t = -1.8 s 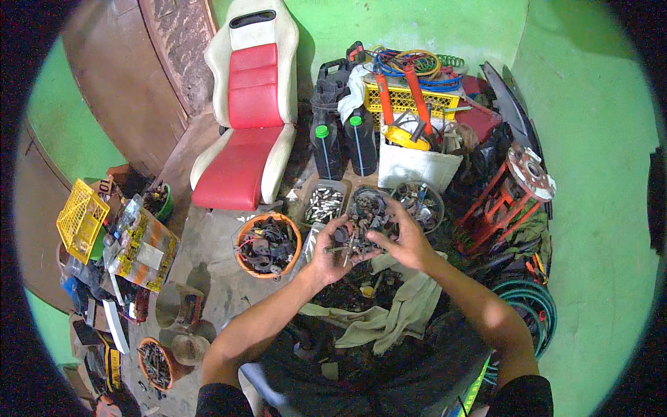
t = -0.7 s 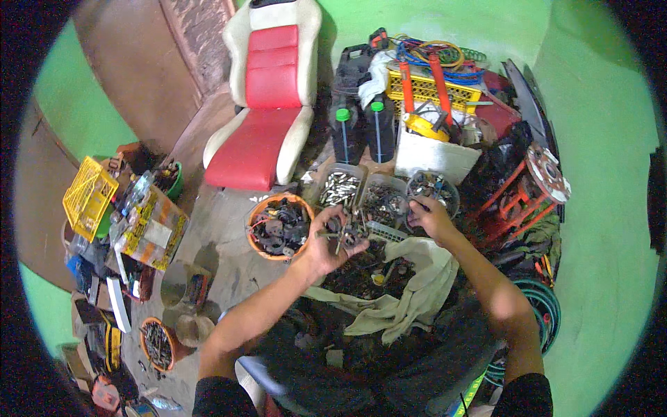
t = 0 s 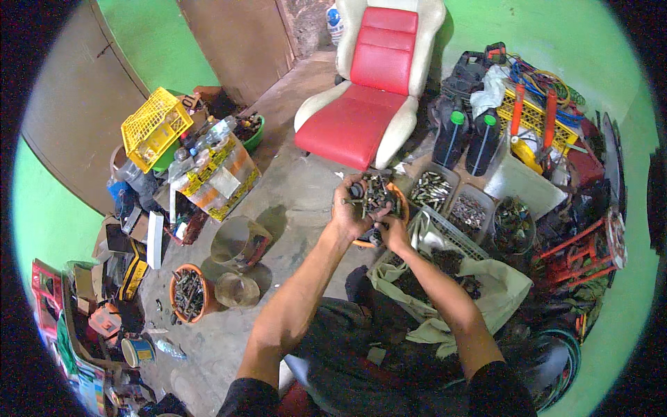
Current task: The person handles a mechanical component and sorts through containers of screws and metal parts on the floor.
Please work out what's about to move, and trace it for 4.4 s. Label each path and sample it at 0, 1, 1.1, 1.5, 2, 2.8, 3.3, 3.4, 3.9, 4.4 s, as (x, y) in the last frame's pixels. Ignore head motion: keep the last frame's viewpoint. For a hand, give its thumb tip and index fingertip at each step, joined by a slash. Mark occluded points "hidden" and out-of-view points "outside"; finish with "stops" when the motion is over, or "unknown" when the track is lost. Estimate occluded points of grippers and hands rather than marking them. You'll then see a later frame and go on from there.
handful of bolts and small metal parts: (371, 195) (471, 227) (478, 232) (490, 247) (496, 249) (488, 257) (488, 257) (486, 257) (488, 259) (485, 267)
left hand: (355, 175)/(373, 178) (464, 192)/(470, 213) (472, 202)/(473, 223) (495, 222)/(496, 235) (496, 220)/(495, 242) (496, 227)/(506, 241) (490, 216)/(507, 240) (488, 216)/(505, 240) (492, 219)/(503, 240) (489, 242)/(489, 259)
right hand: (378, 224)/(378, 221) (506, 266)/(511, 250) (508, 268)/(516, 248) (504, 265)/(514, 244) (531, 251)/(525, 237) (508, 265)/(508, 255) (525, 240)/(516, 237) (528, 239)/(518, 237) (515, 253)/(512, 242) (508, 271)/(505, 254)

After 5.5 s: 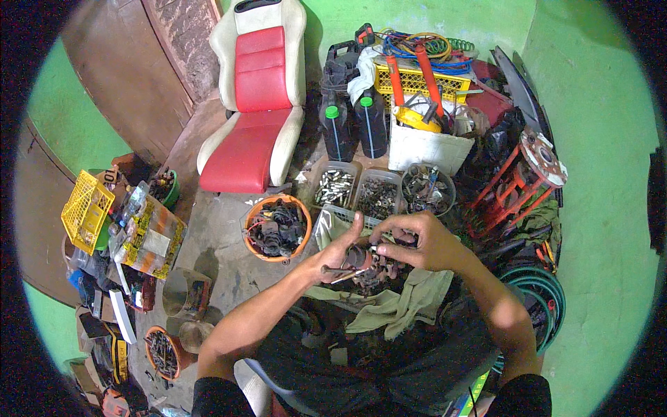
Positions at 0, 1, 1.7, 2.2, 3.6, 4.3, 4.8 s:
handful of bolts and small metal parts: (365, 259) (363, 243) (358, 243) (358, 243) (361, 245) stops
left hand: (352, 211)/(377, 250) (339, 194)/(385, 219) (338, 194)/(368, 224) (336, 192)/(384, 221) (345, 200)/(382, 220) (347, 202)/(386, 224) (349, 206)/(382, 224)
right hand: (383, 254)/(380, 238) (409, 202)/(403, 210) (384, 244)/(377, 232) (408, 217)/(409, 207) (380, 251)/(378, 240) (402, 206)/(400, 214) (388, 226)/(384, 226)

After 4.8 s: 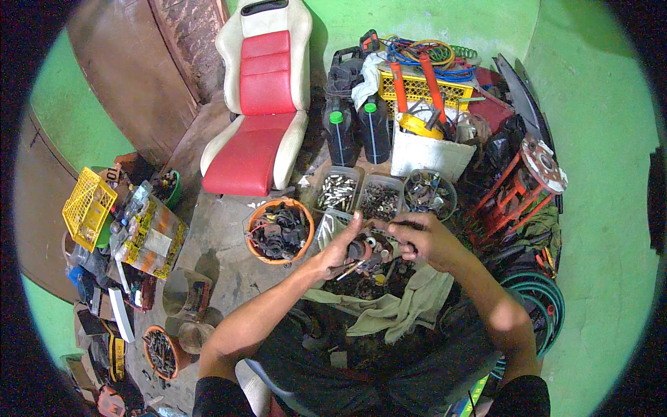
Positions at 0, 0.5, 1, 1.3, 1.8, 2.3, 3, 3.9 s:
handful of bolts and small metal parts: (368, 250) (364, 250) (333, 233) (324, 218) (344, 208) (359, 241) (361, 245) (357, 247)
left hand: (353, 209)/(385, 228) (358, 212)/(379, 235) (320, 194)/(349, 213) (308, 185)/(337, 194) (325, 192)/(350, 183) (349, 212)/(371, 214) (352, 217)/(373, 222) (344, 218)/(367, 220)
right hand: (391, 229)/(388, 229) (377, 256)/(382, 245) (399, 231)/(397, 231) (391, 200)/(386, 197) (377, 200)/(377, 185) (373, 258)/(370, 237) (405, 222)/(407, 220) (386, 256)/(386, 245)

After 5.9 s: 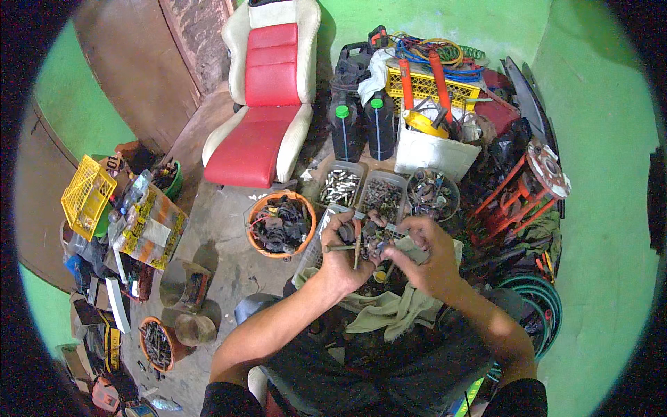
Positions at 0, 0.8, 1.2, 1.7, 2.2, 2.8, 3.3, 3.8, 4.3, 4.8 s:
handful of bolts and small metal parts: (364, 239) (365, 241) (331, 216) (335, 208) (354, 220) (392, 222) (386, 248) (378, 240) (379, 252) (379, 249)
left hand: (347, 213)/(371, 216) (350, 215)/(371, 216) (315, 193)/(334, 191) (313, 185)/(333, 185) (329, 193)/(369, 174) (378, 206)/(402, 204) (377, 211)/(402, 227) (372, 204)/(393, 216) (379, 219)/(393, 230) (374, 219)/(395, 230)
right hand: (390, 252)/(401, 228) (394, 246)/(400, 230) (395, 248)/(392, 246) (393, 172)/(392, 167) (381, 244)/(386, 217) (417, 226)/(415, 210) (405, 243)/(402, 226) (401, 246)/(398, 228) (392, 256)/(394, 233) (414, 231)/(408, 219)

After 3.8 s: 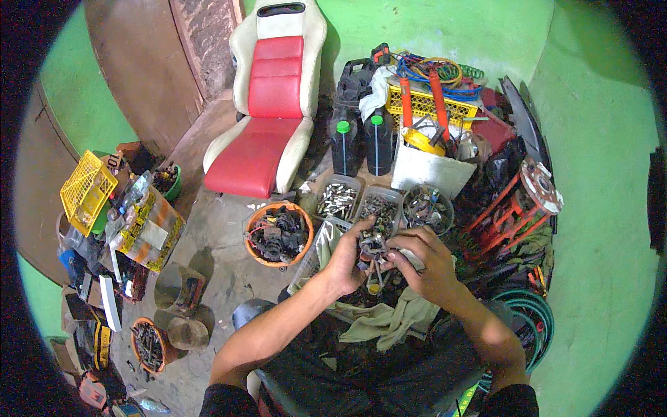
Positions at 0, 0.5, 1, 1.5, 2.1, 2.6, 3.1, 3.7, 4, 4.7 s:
handful of bolts and small metal parts: (373, 251) (374, 263) (374, 260) (373, 259) (378, 259) (374, 278) (368, 270) (348, 237) (358, 250) (371, 270)
left hand: (369, 218)/(388, 229) (375, 231)/(388, 243) (371, 231)/(390, 243) (372, 228)/(387, 239) (362, 215)/(390, 239) (368, 220)/(405, 260) (362, 215)/(392, 264) (333, 187)/(367, 216) (342, 193)/(378, 228) (354, 204)/(396, 254)
right hand: (396, 258)/(393, 241) (387, 267)/(389, 245) (408, 243)/(402, 232) (386, 270)/(395, 254) (425, 226)/(420, 226) (395, 283)/(387, 262) (423, 216)/(413, 229) (398, 204)/(389, 209) (401, 212)/(397, 198) (397, 253)/(394, 240)

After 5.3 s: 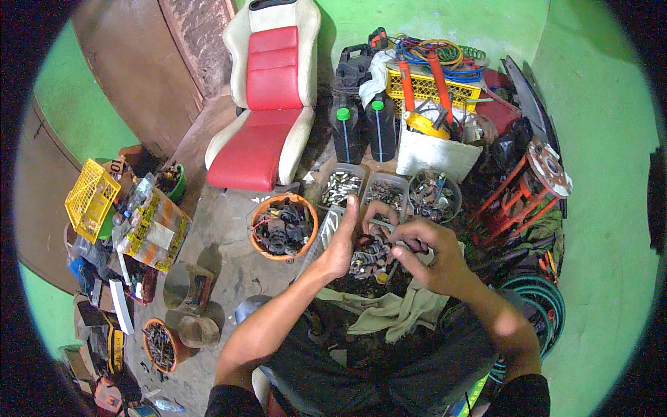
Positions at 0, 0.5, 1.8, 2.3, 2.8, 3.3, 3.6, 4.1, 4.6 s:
handful of bolts and small metal parts: (371, 259) (372, 260) (377, 260) (379, 270) (379, 273) (344, 219) (346, 209) (360, 207) (376, 226)
left hand: (347, 192)/(394, 219) (352, 194)/(398, 223) (361, 202)/(394, 235) (366, 202)/(406, 242) (380, 207)/(411, 243) (320, 161)/(363, 200) (316, 157)/(362, 191) (318, 172)/(359, 180) (360, 190)/(383, 198)
right hand: (396, 254)/(395, 242) (390, 267)/(391, 250) (396, 259)/(399, 246) (396, 257)/(388, 244) (391, 274)/(384, 259) (416, 230)/(414, 234) (405, 243)/(401, 244) (399, 187)/(400, 173) (388, 232)/(397, 210)

